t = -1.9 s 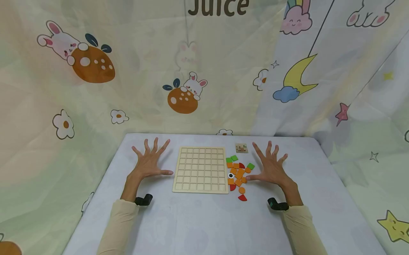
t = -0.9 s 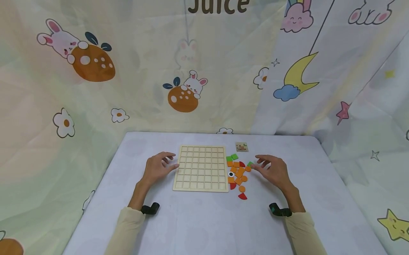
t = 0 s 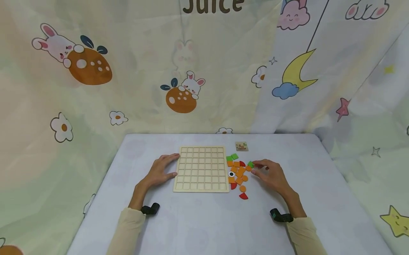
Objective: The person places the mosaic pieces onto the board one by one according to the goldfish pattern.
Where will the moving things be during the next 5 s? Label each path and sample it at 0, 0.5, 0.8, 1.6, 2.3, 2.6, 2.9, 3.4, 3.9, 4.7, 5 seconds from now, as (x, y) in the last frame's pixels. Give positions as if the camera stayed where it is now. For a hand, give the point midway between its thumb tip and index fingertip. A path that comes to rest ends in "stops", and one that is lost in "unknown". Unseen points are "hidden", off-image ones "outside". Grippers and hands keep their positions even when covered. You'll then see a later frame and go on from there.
orange round mosaic piece: (245, 178) (245, 178) (245, 178) (244, 178) (245, 176) (245, 175) (240, 174) (229, 174) (220, 171) (203, 169) (199, 169)
right hand: (255, 169) (250, 173) (248, 177) (245, 179) (246, 179) (245, 177) (240, 175) (229, 176) (219, 173) (203, 171) (199, 170)

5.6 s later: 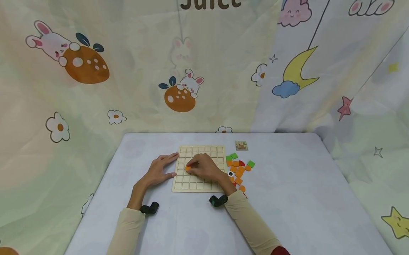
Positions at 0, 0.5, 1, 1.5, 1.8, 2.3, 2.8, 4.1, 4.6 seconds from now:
orange round mosaic piece: (188, 169) (180, 171) stops
right hand: (187, 169) (180, 172) (179, 172) (184, 167) (196, 162) (216, 162) (234, 162) (249, 169) (249, 170)

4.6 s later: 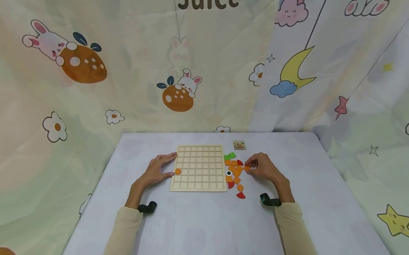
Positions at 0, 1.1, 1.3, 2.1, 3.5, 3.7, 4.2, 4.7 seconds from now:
orange round mosaic piece: (247, 168) (218, 163) (212, 162) (197, 162) (180, 159) stops
right hand: (247, 169) (218, 164) (211, 164) (196, 163) (180, 159) (180, 159) (181, 158) (191, 161)

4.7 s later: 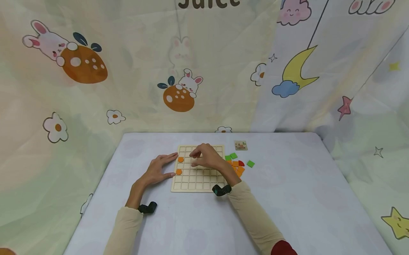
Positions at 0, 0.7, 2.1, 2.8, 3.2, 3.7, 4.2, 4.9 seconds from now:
orange round mosaic piece: (241, 189) (241, 189) (241, 189) (242, 189) (243, 189) (244, 189) (242, 182) (230, 180)
right hand: (191, 161) (211, 166) (241, 185) (243, 191) (244, 192) (245, 190) (242, 185) (232, 182)

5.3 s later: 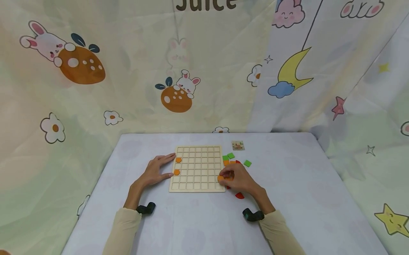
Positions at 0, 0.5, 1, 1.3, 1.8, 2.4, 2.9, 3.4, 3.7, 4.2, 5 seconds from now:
orange round mosaic piece: (220, 178) (211, 177) (203, 177) (198, 177) (189, 177) (185, 178) stops
right hand: (221, 181) (212, 180) (202, 179) (197, 179) (189, 179) (184, 179) (183, 180) (184, 178) (189, 177) (201, 176) (225, 181)

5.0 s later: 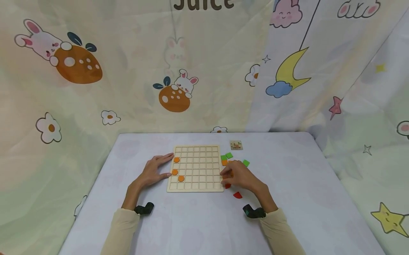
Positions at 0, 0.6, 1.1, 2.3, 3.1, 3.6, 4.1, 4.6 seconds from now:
red quarter-circle mosaic piece: (238, 195) (238, 195) (237, 195) (237, 195) (225, 186) (213, 184) (200, 180) (189, 177)
right hand: (223, 181) (234, 192) (237, 197) (237, 197) (227, 190) (215, 187) (201, 183) (190, 181)

